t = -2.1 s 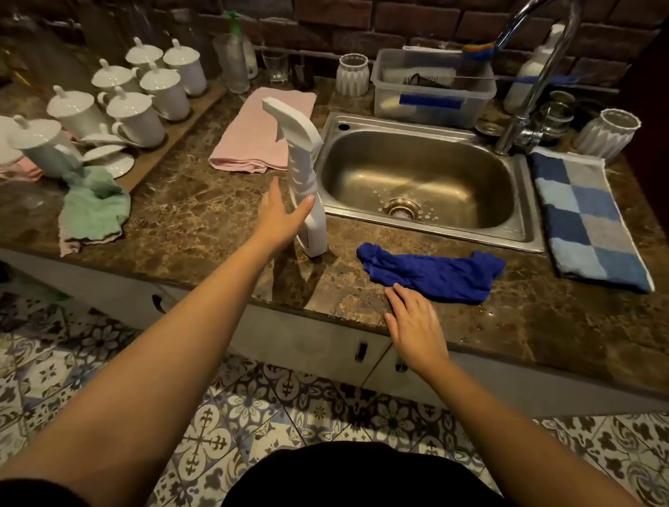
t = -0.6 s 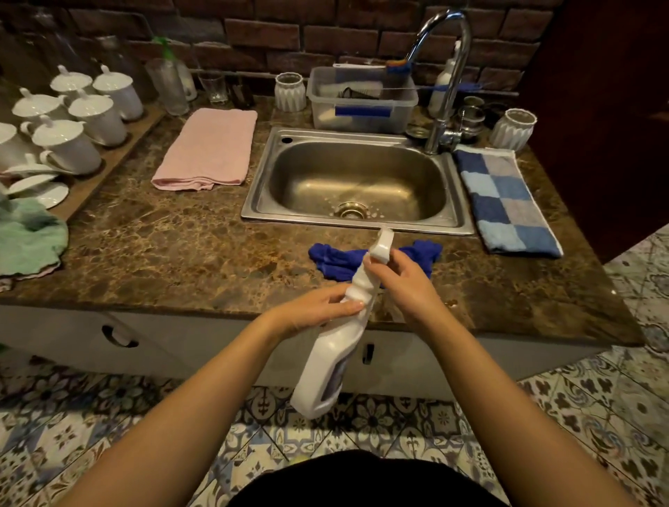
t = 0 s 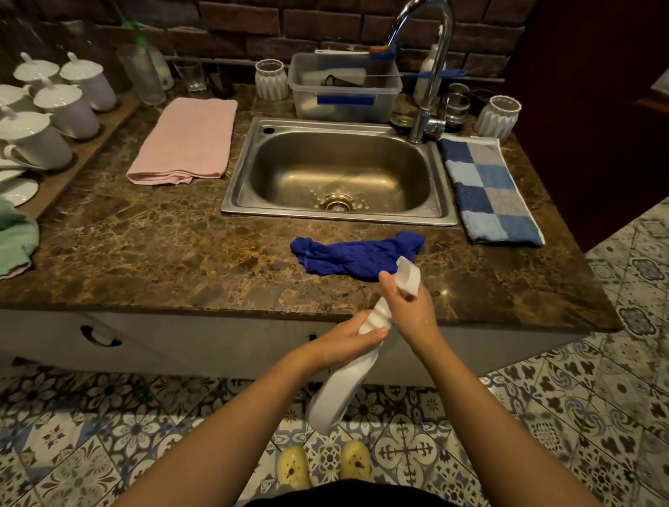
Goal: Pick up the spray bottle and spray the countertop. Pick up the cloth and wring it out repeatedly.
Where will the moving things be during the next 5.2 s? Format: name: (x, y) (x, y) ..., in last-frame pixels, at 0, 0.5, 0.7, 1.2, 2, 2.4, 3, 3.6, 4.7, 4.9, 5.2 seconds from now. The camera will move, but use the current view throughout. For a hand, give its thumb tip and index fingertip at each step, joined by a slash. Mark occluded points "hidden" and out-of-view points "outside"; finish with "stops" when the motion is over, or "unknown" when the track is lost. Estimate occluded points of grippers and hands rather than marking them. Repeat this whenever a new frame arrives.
white spray bottle: (362, 347) (380, 344) (374, 343) (336, 335) (300, 344) (263, 297) (250, 194) (247, 179) stops
dark blue cloth: (358, 256) (358, 256) (358, 256) (358, 256) (358, 256) (358, 256) (356, 260) (361, 261) (390, 257) (372, 247) (388, 242)
left hand: (394, 328)/(390, 307) (402, 330)/(397, 314) (391, 327)/(386, 305) (354, 319)/(355, 300) (326, 323)/(327, 304) (285, 275)/(291, 268) (260, 196)/(247, 176) (275, 232)/(273, 229) (400, 162)/(416, 176) (399, 156)/(415, 170) (407, 162)/(422, 172)
right hand: (379, 273)/(383, 280) (391, 276)/(396, 279) (371, 273)/(381, 286) (336, 271)/(345, 279) (304, 279)/(313, 289) (316, 259)/(314, 253) (408, 244)/(399, 233) (407, 252)/(409, 253) (409, 144)/(399, 190) (420, 140)/(400, 184) (428, 122)/(409, 171)

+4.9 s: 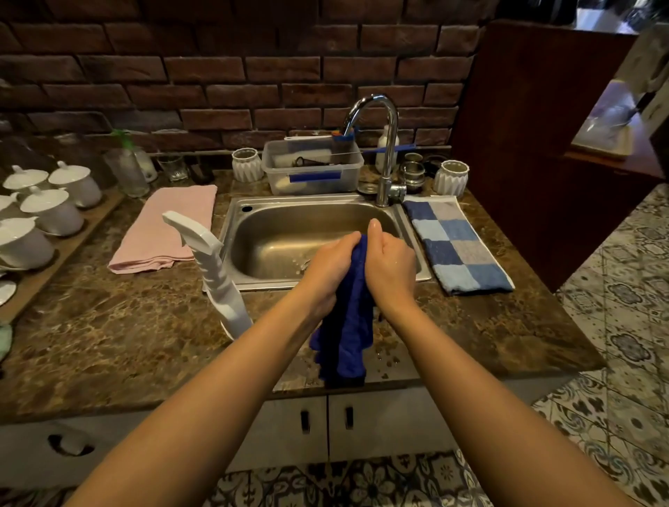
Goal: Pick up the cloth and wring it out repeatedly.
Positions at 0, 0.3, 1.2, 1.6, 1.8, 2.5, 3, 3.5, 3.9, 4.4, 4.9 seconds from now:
dark blue cloth: (346, 319) (361, 312) (339, 296) (353, 335) (365, 330) (367, 323) (359, 318) (365, 315) (341, 292) (374, 297) (349, 332)
left hand: (360, 233)/(376, 244) (367, 238)/(382, 246) (336, 233)/(345, 246) (348, 238)/(366, 250) (349, 238)/(371, 247) (359, 236)/(375, 244) (350, 238)/(372, 247) (351, 228)/(380, 239) (342, 219)/(369, 242) (326, 293)/(333, 310) (339, 237)/(361, 254)
right hand: (375, 218)/(364, 258) (380, 204)/(370, 247) (385, 289)/(371, 282) (344, 230)/(357, 277) (362, 212)/(360, 259) (362, 202)/(360, 248) (351, 208)/(358, 250) (354, 208)/(360, 249) (356, 213)/(340, 253) (374, 209)/(382, 233) (364, 216)/(362, 262)

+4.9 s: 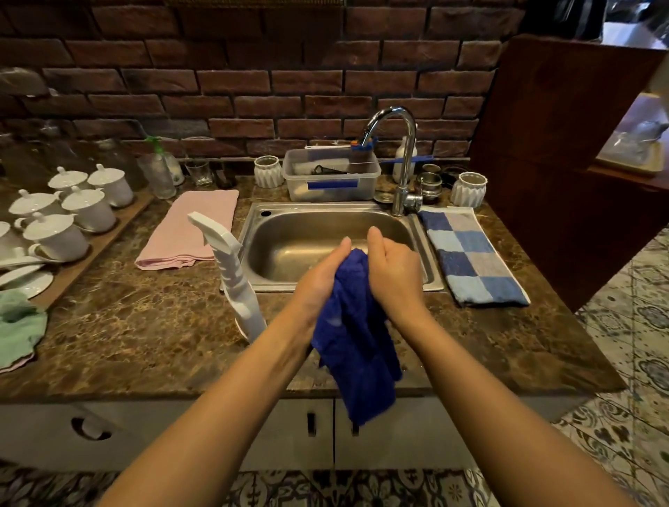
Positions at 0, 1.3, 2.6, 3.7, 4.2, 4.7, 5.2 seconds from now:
dark blue cloth: (355, 332) (374, 335) (362, 324) (377, 312) (369, 321) (359, 341) (368, 326)
left hand: (350, 243)/(371, 260) (359, 234)/(381, 256) (365, 249)/(381, 266) (375, 274)/(387, 272) (333, 236)/(350, 259) (354, 229)/(371, 248) (373, 238)/(391, 254)
right hand: (375, 223)/(372, 267) (365, 239)/(368, 278) (372, 247)/(372, 291) (373, 247)/(378, 262) (372, 269)/(396, 291) (355, 234)/(358, 274) (374, 224)/(371, 265)

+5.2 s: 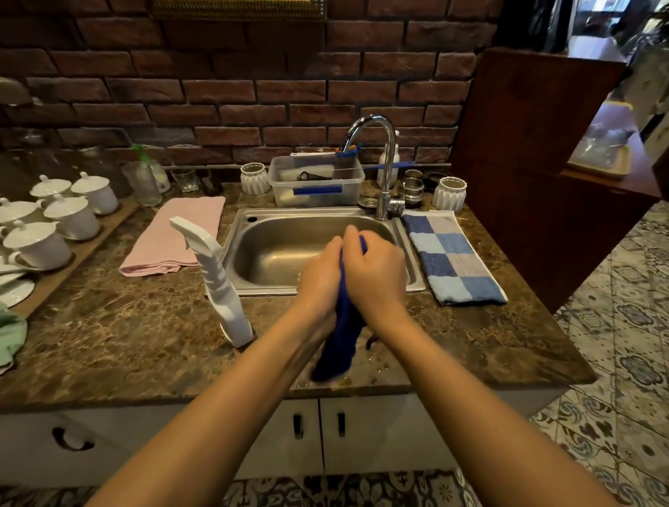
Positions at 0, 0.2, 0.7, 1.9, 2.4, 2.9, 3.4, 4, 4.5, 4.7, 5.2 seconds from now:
dark blue cloth: (343, 322) (346, 325) (365, 316) (370, 315) (345, 308) (351, 313) (360, 307) (371, 278) (370, 276) (370, 270) (337, 236)
left hand: (347, 238)/(363, 253) (347, 238)/(364, 250) (342, 230)/(372, 248) (322, 309)/(315, 307) (326, 266)/(341, 279) (349, 248)/(361, 263) (360, 248)/(383, 260) (331, 243)/(337, 248) (360, 214)/(375, 227) (362, 215)/(373, 225) (340, 194)/(349, 204)
right hand: (347, 225)/(344, 263) (360, 216)/(356, 253) (373, 206)/(375, 240) (405, 296)/(404, 289) (351, 265)/(361, 284) (352, 230)/(346, 271) (372, 215)/(367, 254) (407, 267)/(399, 264) (377, 200)/(368, 239) (374, 191)/(363, 227) (344, 189)/(336, 215)

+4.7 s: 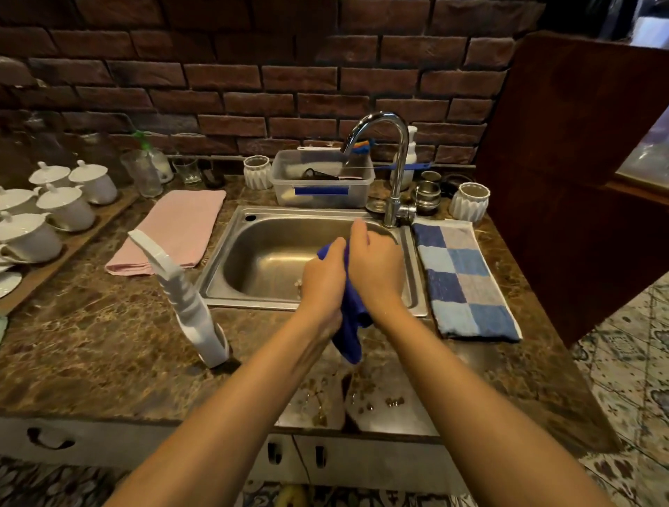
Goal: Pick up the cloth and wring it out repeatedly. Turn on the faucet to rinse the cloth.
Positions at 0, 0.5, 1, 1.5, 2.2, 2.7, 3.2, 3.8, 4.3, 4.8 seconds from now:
dark blue cloth: (349, 308) (322, 257) (346, 235) (353, 223) (342, 226) (344, 229) (356, 214) (359, 221) (350, 220) (351, 218)
left hand: (346, 240)/(359, 253) (331, 206)/(340, 219) (348, 194)/(358, 205) (354, 207)/(353, 221) (342, 189)/(351, 199) (346, 197)/(353, 203) (345, 190)/(356, 197) (364, 203)/(366, 210) (351, 202)/(339, 213) (353, 199)/(350, 209)
right hand: (360, 214)/(345, 257) (335, 203)/(323, 232) (355, 179)/(350, 202) (363, 207)/(366, 204) (345, 190)/(342, 207) (348, 193)/(346, 209) (374, 191)/(365, 198) (364, 202)/(356, 205) (411, 187)/(417, 192) (411, 184)/(407, 194)

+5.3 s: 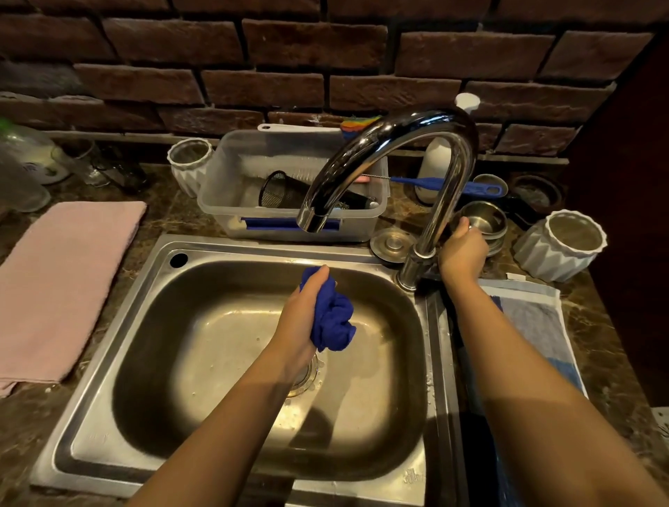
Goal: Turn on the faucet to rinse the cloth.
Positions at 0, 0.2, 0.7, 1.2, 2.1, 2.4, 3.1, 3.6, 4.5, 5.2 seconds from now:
dark blue cloth: (330, 313) (329, 312) (328, 313) (322, 313) (332, 312) (331, 313) (327, 317) (305, 334) (304, 328) (313, 356)
chrome faucet handle: (455, 240) (455, 240) (456, 240) (457, 241) (458, 242) (458, 242) (468, 239) (464, 248) stops
left hand: (326, 272)/(325, 288) (323, 273)/(325, 287) (323, 272)/(323, 288) (315, 273)/(320, 288) (325, 272)/(332, 283) (326, 272)/(334, 285) (298, 274)/(334, 283) (279, 290)/(310, 295) (297, 292)/(305, 300) (306, 287)/(326, 301)
right hand: (472, 217)/(461, 231) (472, 217)/(461, 232) (474, 217)/(462, 234) (476, 220)/(466, 235) (478, 219)/(467, 234) (479, 220)/(467, 235) (469, 231)/(472, 241) (311, 300)/(308, 289) (306, 288)/(305, 297) (312, 275)/(303, 306)

